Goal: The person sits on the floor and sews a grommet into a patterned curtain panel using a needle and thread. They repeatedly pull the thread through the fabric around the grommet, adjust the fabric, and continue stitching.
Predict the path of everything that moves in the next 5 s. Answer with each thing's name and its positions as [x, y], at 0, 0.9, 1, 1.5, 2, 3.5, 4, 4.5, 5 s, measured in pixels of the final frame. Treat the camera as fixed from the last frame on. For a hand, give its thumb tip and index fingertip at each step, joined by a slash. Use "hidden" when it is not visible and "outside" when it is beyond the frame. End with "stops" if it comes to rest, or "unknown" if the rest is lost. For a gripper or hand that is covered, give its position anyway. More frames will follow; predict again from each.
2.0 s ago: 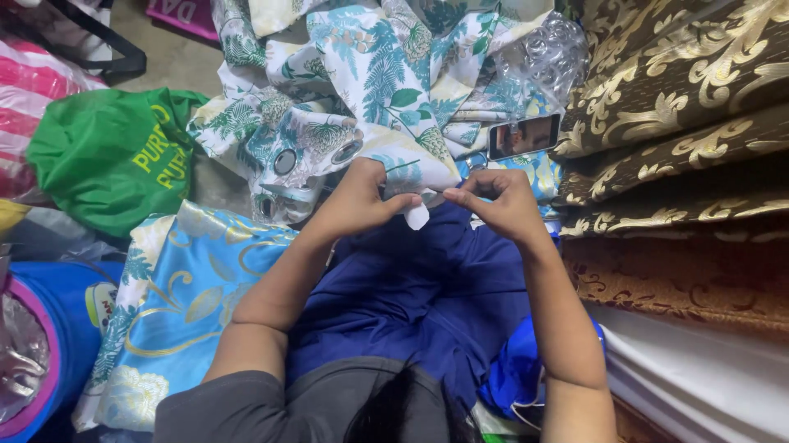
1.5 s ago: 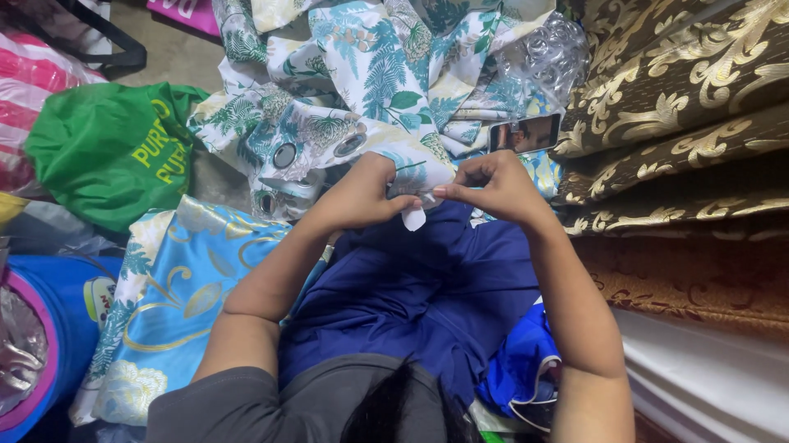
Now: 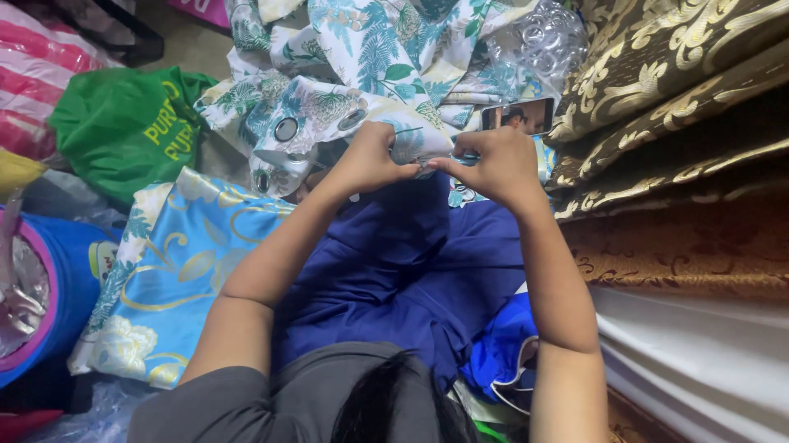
white curtain panel with teal leaf print: [376, 80] [368, 64] [372, 43] outside outside outside stops
silver grommet ring: hidden hidden hidden hidden [406, 75] [395, 96] [402, 82] [400, 94] [400, 87]
left hand: [418, 164]/[384, 155] outside outside outside/[371, 19] [399, 51]/[410, 51] [390, 87]/[387, 91] [398, 84]/[394, 70] [399, 97]/[384, 90] [407, 88]/[399, 74]
right hand: [432, 162]/[460, 157] [433, 167]/[451, 164] [446, 162]/[461, 161] [470, 154]/[472, 158] [422, 73]/[436, 49] [393, 116]/[406, 103] [387, 107]/[408, 80] [387, 93]/[407, 95] [408, 92]/[416, 103]

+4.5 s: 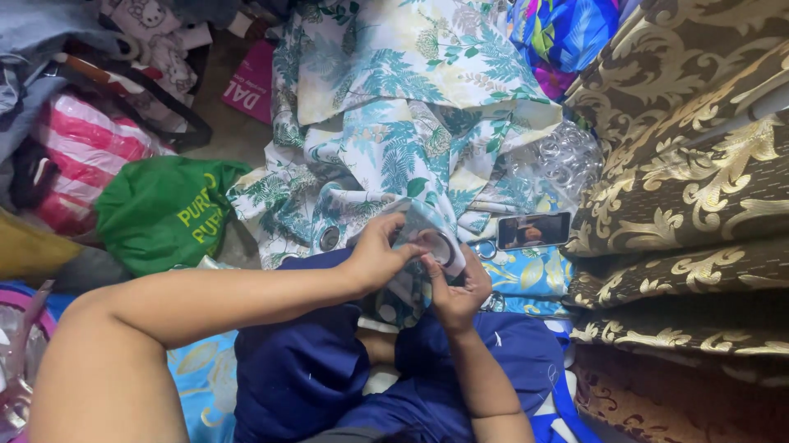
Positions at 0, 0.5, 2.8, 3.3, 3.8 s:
white curtain panel with teal leaf print: [401, 154] [403, 158] [407, 155] [411, 150] [415, 145]
silver grommet ring: [433, 249] [433, 247] [481, 267] stops
left hand: [430, 246]/[417, 239] [440, 251]/[433, 233] unknown
right hand: [421, 254]/[440, 254] [442, 254]/[447, 261] [481, 254]/[480, 257] stops

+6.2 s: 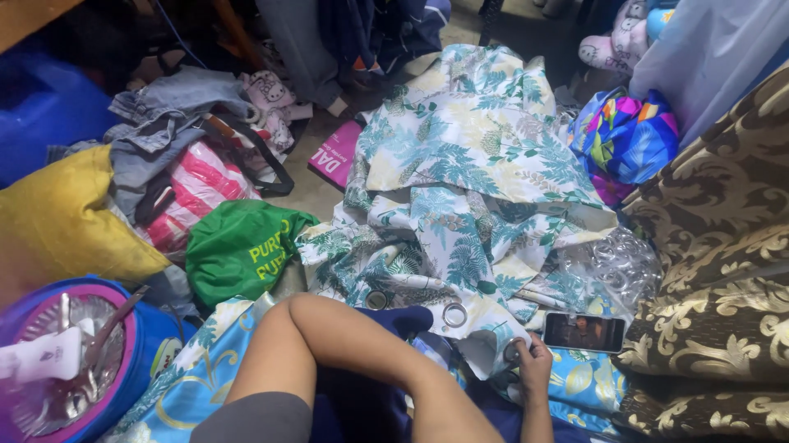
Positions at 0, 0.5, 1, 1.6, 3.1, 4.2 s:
white curtain panel with teal leaf print: [456, 228] [465, 226] [467, 220] [478, 225] [465, 204] [467, 208]
silver grommet ring: [514, 352] [516, 351] [510, 348] [543, 314] hidden hidden
right hand: [517, 337]/[517, 338] [520, 339]/[518, 341] [514, 336]/[513, 334] [557, 306]/[560, 311] [481, 286]/[498, 272] [496, 375]/[501, 353]

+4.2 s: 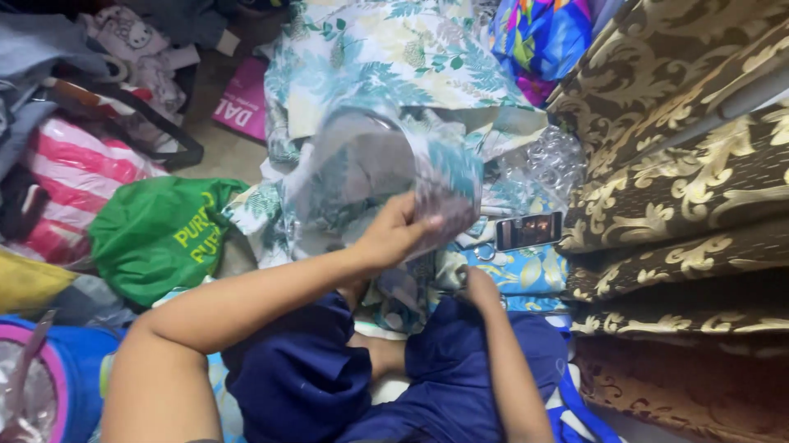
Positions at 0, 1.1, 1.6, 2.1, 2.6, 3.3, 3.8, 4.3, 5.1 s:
white curtain panel with teal leaf print: [401, 141] [410, 177] [411, 156] [406, 151] [408, 154] [415, 147] [419, 146] [432, 148] [427, 154]
left hand: [447, 213]/[445, 211] [418, 186]/[409, 189] [440, 194]/[429, 190] [451, 235]/[446, 232] [462, 234]/[425, 236] [456, 240]/[458, 230] [466, 240]/[428, 245] [479, 236]/[451, 237] [475, 238]/[454, 235]
right hand: [458, 293]/[459, 271] [460, 292]/[459, 291] [472, 263]/[478, 259] [505, 257]/[458, 238] [476, 246]/[446, 257] [471, 253]/[448, 263] [470, 252]/[447, 262] [473, 250]/[454, 271] [470, 249]/[455, 263]

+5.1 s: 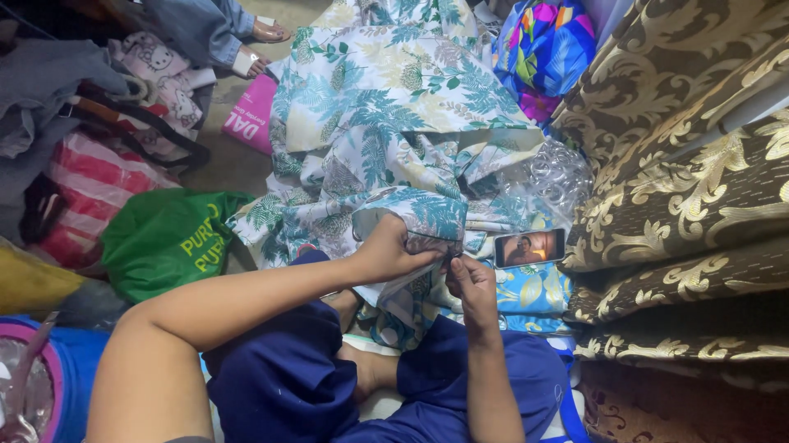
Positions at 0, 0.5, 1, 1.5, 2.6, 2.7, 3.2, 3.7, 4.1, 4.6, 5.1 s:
white curtain panel with teal leaf print: [401, 160] [403, 168] [391, 169] [397, 169] [395, 169] [394, 171] [391, 171] [381, 180] [398, 172] [392, 168] [391, 168]
small dark-handled scissors: [452, 261] [454, 271] [446, 276] [435, 289] [432, 287] [431, 287] [428, 290] [433, 292] [409, 294] [402, 296] [405, 288]
left hand: [448, 244]/[429, 240] [454, 255]/[431, 251] [446, 266]/[420, 259] [428, 283]/[412, 272] [416, 289]/[410, 272] [415, 289]/[411, 271] [417, 290]/[409, 275] [405, 288]/[411, 271] [381, 284]/[389, 273] [394, 280]/[396, 270] [393, 273]/[403, 259]
right hand: [455, 258]/[441, 272] [459, 267]/[449, 284] [440, 273]/[440, 287] [422, 287]/[430, 300] [419, 285]/[427, 297] [419, 286]/[428, 296] [415, 289]/[424, 299] [421, 301]/[431, 289] [404, 303]/[420, 292] [399, 307]/[419, 299] [401, 295]/[420, 295]

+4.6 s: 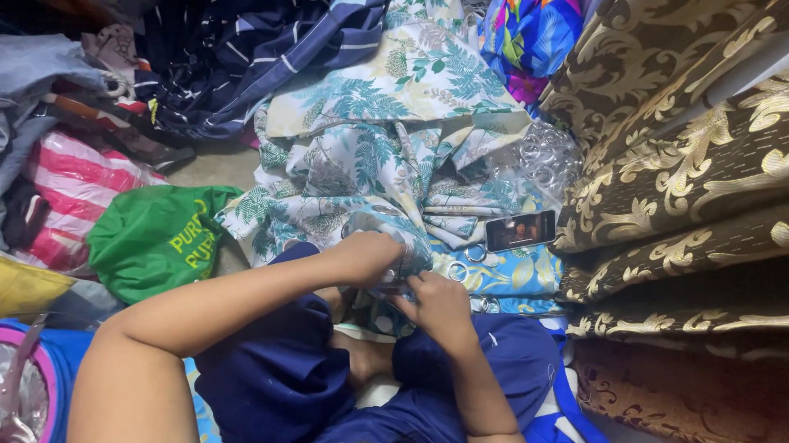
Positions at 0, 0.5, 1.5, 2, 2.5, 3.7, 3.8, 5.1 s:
white curtain panel with teal leaf print: [382, 160] [381, 160] [375, 164] [363, 162] [378, 167] [377, 148] [379, 149] [374, 164]
small dark-handled scissors: [397, 288] [400, 280] [410, 263] [412, 257] [417, 256] [437, 243] stops
left hand: [388, 273]/[390, 263] [387, 266]/[397, 251] [407, 237]/[408, 217] [414, 225]/[415, 207] [414, 218]/[416, 212] [425, 214]/[422, 210] [429, 217]/[423, 210] [409, 219]/[408, 207]
right hand: [395, 299]/[414, 290] [396, 287]/[415, 286] [400, 268]/[413, 266] [405, 259]/[411, 267] [409, 256]/[419, 267] [431, 244]/[433, 260] [434, 244]/[434, 260] [443, 253]/[442, 239]

